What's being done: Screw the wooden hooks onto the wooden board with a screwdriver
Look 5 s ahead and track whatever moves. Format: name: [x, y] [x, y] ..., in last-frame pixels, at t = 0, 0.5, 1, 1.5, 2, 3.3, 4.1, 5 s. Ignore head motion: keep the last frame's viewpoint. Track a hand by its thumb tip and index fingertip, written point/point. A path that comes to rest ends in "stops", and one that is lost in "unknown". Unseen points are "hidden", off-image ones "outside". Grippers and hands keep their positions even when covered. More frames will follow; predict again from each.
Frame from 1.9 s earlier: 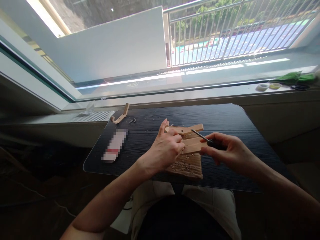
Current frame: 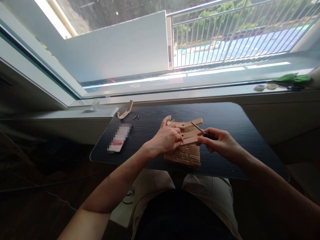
black-handled screwdriver: [205, 133] [206, 134] [206, 134] [208, 138] stops
right hand: [198, 138]/[198, 137] [199, 139]/[199, 137] [198, 139]/[198, 137] [201, 143]/[200, 141] stops

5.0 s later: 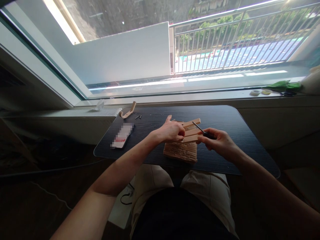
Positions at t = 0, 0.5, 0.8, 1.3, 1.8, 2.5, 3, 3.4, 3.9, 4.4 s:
black-handled screwdriver: [205, 133] [205, 132] [205, 131] [205, 131] [205, 131] [204, 134] [203, 140] [190, 149] [188, 149] [186, 148]
right hand: [198, 137]/[198, 136] [198, 136]/[198, 135] [198, 136]/[198, 134] [197, 136]/[197, 134] [198, 136]/[197, 134] [197, 138]/[197, 137] [198, 145]/[199, 137] [192, 151]/[183, 139] stops

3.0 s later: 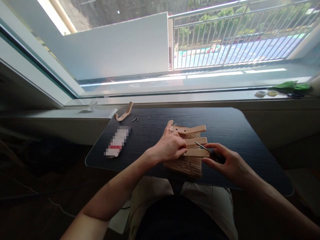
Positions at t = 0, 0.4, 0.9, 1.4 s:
black-handled screwdriver: [210, 153] [195, 164] [193, 163] [190, 162]
right hand: [204, 159]/[205, 148] [197, 167]/[187, 151] stops

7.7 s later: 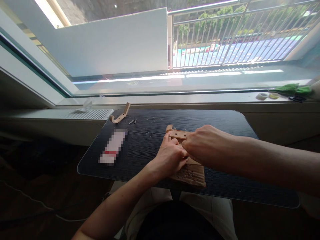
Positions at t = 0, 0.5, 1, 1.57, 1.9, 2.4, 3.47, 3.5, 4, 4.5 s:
curved wooden hook: [193, 162] [193, 162] [193, 162] [195, 160] [193, 162] [192, 160] [185, 160] [185, 160] [189, 161] [189, 162]
left hand: [188, 158]/[187, 158] [188, 159]/[186, 160] [189, 159]/[185, 160] [188, 158]/[185, 161] [188, 158]/[186, 159] [181, 158]/[187, 152] [170, 158]/[175, 147] [172, 158]/[176, 148] [179, 161]/[184, 162] [180, 161]/[182, 164]
right hand: [194, 150]/[193, 154] [195, 149]/[193, 154] [194, 150]/[192, 154] [196, 151]/[192, 155] [194, 150]/[191, 154] [190, 150]/[187, 155] [192, 150]/[189, 154] [192, 150]/[189, 155] [189, 146]/[182, 152] [190, 148]/[187, 154]

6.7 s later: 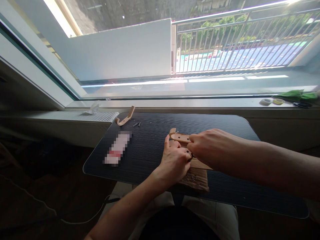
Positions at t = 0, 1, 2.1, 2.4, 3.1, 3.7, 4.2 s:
right hand: [198, 151]/[195, 155] [193, 152]/[189, 153] [192, 153]/[185, 157] [194, 156]/[186, 157] [194, 154]/[184, 154] [192, 153]/[183, 155] [191, 152]/[182, 155]

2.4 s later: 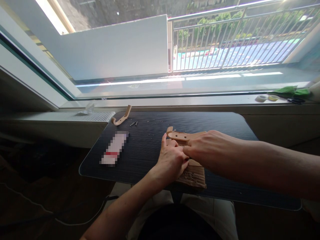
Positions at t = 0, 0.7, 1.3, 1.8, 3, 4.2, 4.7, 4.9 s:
right hand: [191, 154]/[183, 155] [191, 152]/[181, 153] [189, 152]/[180, 154] [188, 150]/[179, 154] [191, 150]/[177, 151] stops

